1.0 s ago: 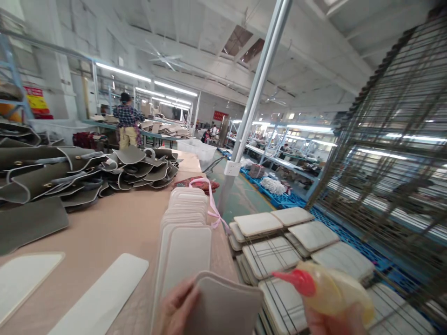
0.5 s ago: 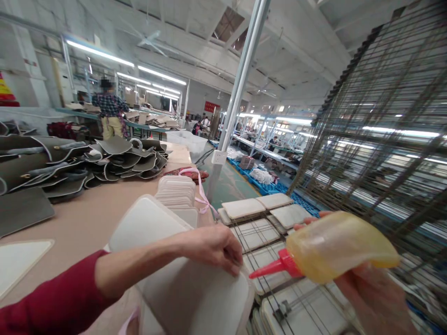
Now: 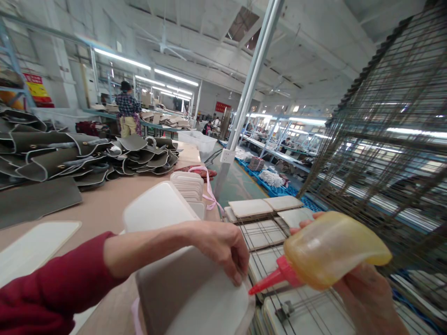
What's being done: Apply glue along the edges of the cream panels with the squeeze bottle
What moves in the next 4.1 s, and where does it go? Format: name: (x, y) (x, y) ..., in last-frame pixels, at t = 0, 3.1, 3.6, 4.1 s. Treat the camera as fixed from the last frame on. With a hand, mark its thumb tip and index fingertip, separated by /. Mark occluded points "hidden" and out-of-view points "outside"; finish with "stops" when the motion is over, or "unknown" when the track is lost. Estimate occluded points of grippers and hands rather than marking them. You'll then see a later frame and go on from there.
yellow glue squeeze bottle with red nozzle: (330, 251) hidden (326, 268) (310, 253)
cream rounded rectangular panel: (183, 270) (169, 264) (166, 268) (171, 263)
left hand: (251, 307)/(242, 288) (219, 221)/(219, 221) (212, 205)/(211, 205) (209, 204)/(204, 203)

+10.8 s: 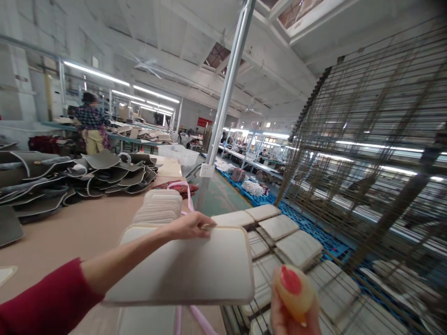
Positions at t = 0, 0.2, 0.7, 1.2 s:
yellow glue squeeze bottle with red nozzle: (295, 291) (309, 266) (305, 260) (311, 271)
cream rounded rectangular panel: (183, 265) (164, 281) (155, 290) (151, 301)
left hand: (210, 239)/(212, 237) (197, 252)/(203, 250) (185, 259)/(197, 252) (184, 257)/(194, 255)
right hand: (313, 294)/(295, 280) (323, 262)/(313, 253) (313, 261)/(314, 242) (313, 276)/(313, 251)

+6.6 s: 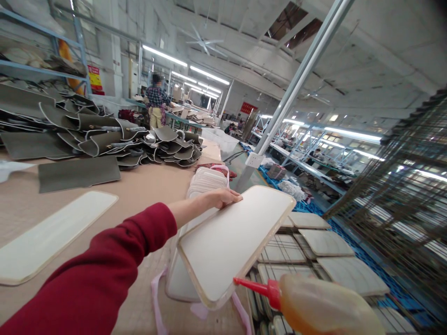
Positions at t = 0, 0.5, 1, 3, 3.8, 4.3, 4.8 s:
yellow glue squeeze bottle with red nozzle: hidden hidden (364, 292) (347, 264) (298, 242) (288, 276) outside
cream rounded rectangular panel: (236, 240) (235, 235) (232, 239) (233, 232) (230, 232) (243, 238) (293, 304)
left hand: (247, 202)/(244, 202) (245, 198)/(242, 197) (245, 195)/(244, 195) (240, 202)/(250, 201) (242, 204)/(252, 203) (252, 212)/(262, 212) (304, 260)/(314, 258)

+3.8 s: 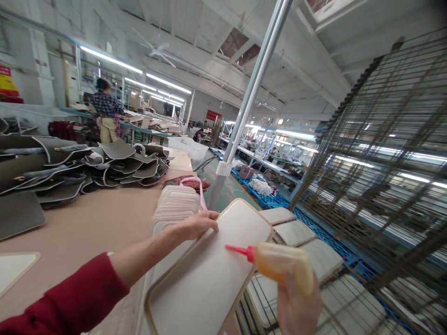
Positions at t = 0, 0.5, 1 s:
yellow glue squeeze bottle with red nozzle: (281, 263) (278, 308) outside
cream rounded rectangular panel: (208, 274) (225, 276) outside
left hand: (217, 232)/(228, 227) (230, 238)/(241, 233) (290, 283)/(298, 276)
right hand: (285, 266)/(295, 259) (297, 302)/(310, 294) outside

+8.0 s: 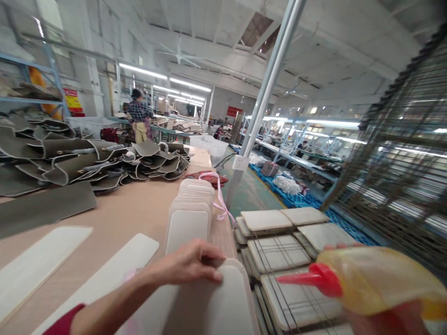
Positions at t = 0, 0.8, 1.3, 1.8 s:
yellow glue squeeze bottle with red nozzle: (377, 281) hidden outside outside
cream rounded rectangular panel: (199, 307) (281, 322) (241, 331) (235, 317)
left hand: (231, 284)/(230, 284) outside outside outside

